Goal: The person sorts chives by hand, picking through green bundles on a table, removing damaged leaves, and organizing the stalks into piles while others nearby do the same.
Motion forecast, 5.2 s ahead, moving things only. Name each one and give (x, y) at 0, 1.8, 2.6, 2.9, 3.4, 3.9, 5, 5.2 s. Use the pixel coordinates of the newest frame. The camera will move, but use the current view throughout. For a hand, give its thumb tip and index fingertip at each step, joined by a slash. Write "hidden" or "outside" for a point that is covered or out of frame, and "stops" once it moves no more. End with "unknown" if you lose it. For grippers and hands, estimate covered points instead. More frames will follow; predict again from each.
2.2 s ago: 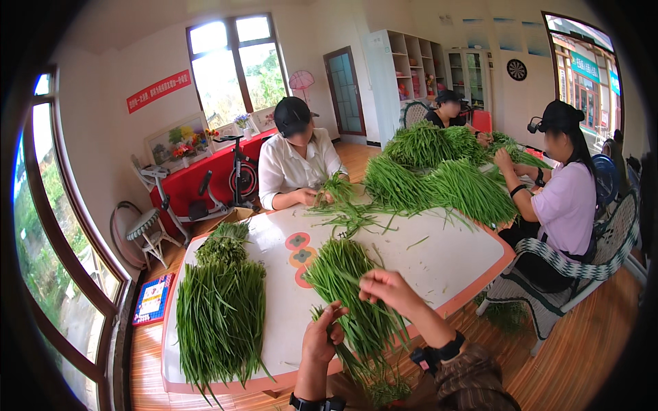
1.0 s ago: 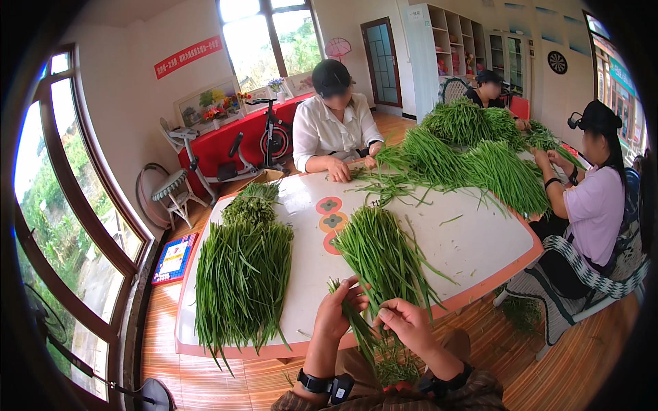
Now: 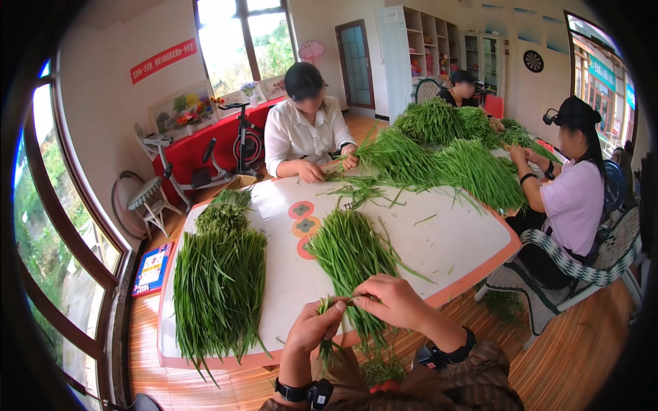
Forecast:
small bunch of chives: (327, 331) (332, 342) (331, 334) (329, 341) (341, 338) (343, 343) (343, 335) (346, 332)
left hand: (341, 303)/(349, 303) (320, 289)/(335, 290) (349, 307)/(352, 313) (356, 321)/(358, 326) (352, 306)/(358, 312) (341, 298)/(351, 301) (337, 293)/(344, 286) (341, 292)/(347, 284)
right hand: (360, 300)/(359, 294) (384, 244)/(382, 249) (358, 300)/(353, 288) (365, 318)/(365, 315) (381, 320)/(386, 316) (359, 321)/(363, 323) (400, 253)/(403, 252) (368, 292)/(368, 291)

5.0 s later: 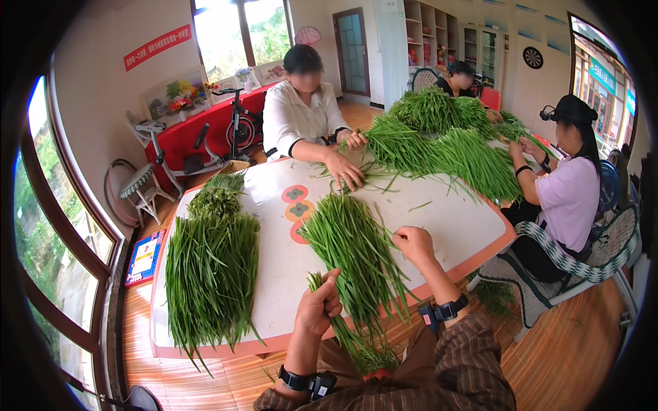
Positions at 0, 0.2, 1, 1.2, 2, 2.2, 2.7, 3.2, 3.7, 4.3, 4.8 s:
small bunch of chives: (337, 323) (340, 319) (314, 315) (316, 322) (338, 319) (333, 318) (320, 316) (332, 315) (341, 298) (325, 300) (323, 323)
left hand: (331, 279)/(338, 271) (335, 278)/(341, 270) (285, 275)/(297, 279) (292, 276)/(305, 281) (328, 278)/(338, 273) (318, 276)/(328, 279) (296, 276)/(309, 283) (315, 271)/(326, 270) (329, 255)/(334, 249) (317, 262)/(329, 264) (343, 290)/(350, 297)
right hand: (394, 239)/(397, 238) (362, 278)/(362, 277) (379, 242)/(385, 242) (382, 243)/(387, 244) (354, 284)/(357, 281) (354, 290)/(354, 283) (378, 241)/(384, 238) (392, 232)/(392, 234) (363, 272)/(360, 272) (358, 292)/(357, 292) (355, 281)/(348, 273)

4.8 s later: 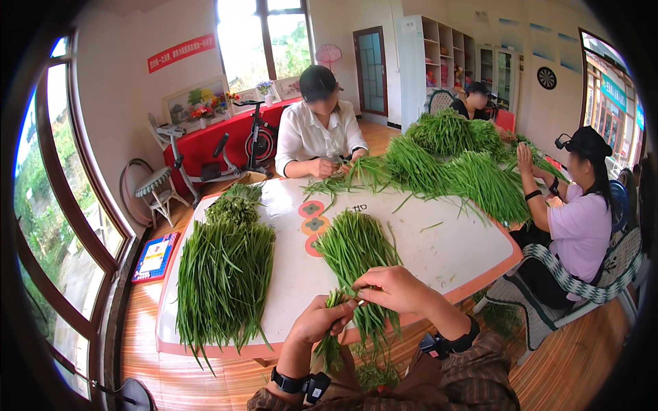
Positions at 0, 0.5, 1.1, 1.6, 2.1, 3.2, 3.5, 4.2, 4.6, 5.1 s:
small bunch of chives: (330, 331) (333, 333) (329, 336) (335, 340) (334, 340) (342, 332) (310, 323) (319, 336) (327, 335) (333, 324)
left hand: (352, 301)/(357, 307) (354, 300)/(362, 307) (327, 291)/(342, 294) (331, 299)/(343, 299) (328, 299)/(342, 300) (329, 291)/(337, 290) (286, 284)/(296, 286) (306, 294)/(317, 291) (316, 294)/(327, 290) (324, 289)/(334, 287)
right hand: (364, 292)/(358, 285) (371, 296)/(370, 293) (394, 278)/(402, 281) (371, 248)/(375, 249) (365, 234)/(374, 238) (357, 311)/(358, 323) (378, 271)/(384, 272) (372, 238)/(376, 239) (400, 239)/(400, 239) (356, 302)/(355, 300)

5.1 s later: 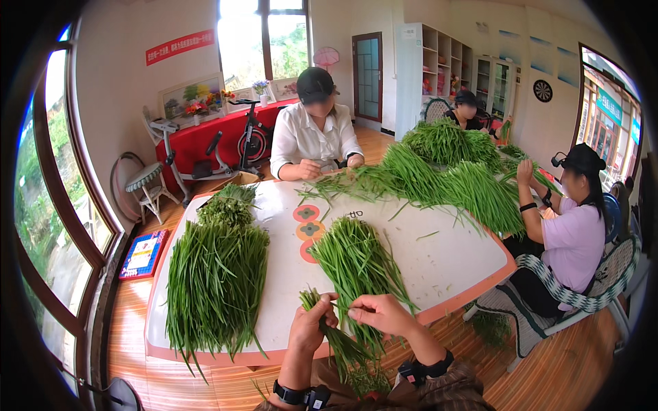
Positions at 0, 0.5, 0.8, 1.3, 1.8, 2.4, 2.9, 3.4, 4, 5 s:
small bunch of chives: (332, 333) (316, 334) (315, 342) (329, 339) (328, 334) (325, 338) (299, 330) (295, 343) (320, 348) (338, 327)
left hand: (325, 297)/(334, 295) (292, 297)/(304, 298) (298, 298)/(308, 300) (320, 301)/(330, 292) (319, 296)/(326, 295) (317, 297)/(325, 295) (262, 291)/(272, 294) (280, 301)/(291, 303) (311, 305)/(323, 307) (342, 290)/(348, 286)
right hand: (356, 310)/(355, 308) (369, 249)/(377, 258) (387, 250)/(386, 254) (383, 275)/(378, 279) (349, 315)/(345, 317) (344, 323)/(342, 328) (366, 329)/(362, 337) (379, 256)/(383, 255) (366, 239)/(368, 243) (355, 292)/(353, 297)

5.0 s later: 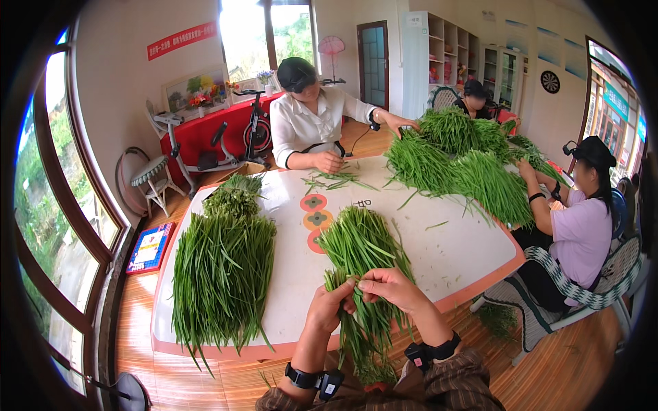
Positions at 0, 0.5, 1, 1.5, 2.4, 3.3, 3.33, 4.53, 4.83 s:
small bunch of chives: (347, 319) (340, 318) (344, 318) (342, 325) (348, 329) (343, 329) (341, 330) (196, 268) (196, 268)
left hand: (351, 280)/(356, 276) (335, 278)/(343, 277) (338, 278)/(346, 278) (347, 283)/(351, 293) (360, 297)/(363, 302) (359, 300)/(362, 305) (358, 300)/(361, 306) (216, 221)/(200, 202) (218, 226)/(203, 217)
right hand: (364, 283)/(362, 288) (360, 291)/(356, 294) (360, 298)/(355, 303) (364, 285)/(367, 285) (391, 280)/(387, 288) (361, 292)/(363, 289) (359, 291)/(362, 287) (421, 278)/(423, 278) (420, 277)/(423, 278)

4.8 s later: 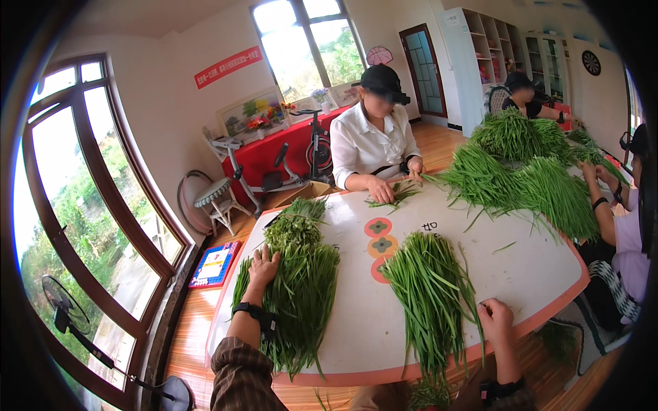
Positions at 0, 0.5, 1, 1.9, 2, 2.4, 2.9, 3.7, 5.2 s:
single chive stalk: hidden hidden hidden hidden hidden hidden (467, 283) (452, 315) (430, 318)
left hand: (279, 254)/(264, 244) (270, 247)/(255, 235) (361, 289)/(362, 284) (423, 278)/(406, 260) (416, 284)/(402, 265) (411, 303)/(418, 298) (414, 316)/(424, 311) (409, 302)/(417, 295) (423, 320)/(427, 321)
right hand: (482, 307)/(485, 307) (479, 304)/(482, 304) (482, 302)/(483, 303) (445, 300)/(448, 285) (457, 293)/(460, 284) (427, 262)/(438, 261) (453, 254)/(454, 259) (439, 289)/(438, 301) (438, 315)/(440, 313)

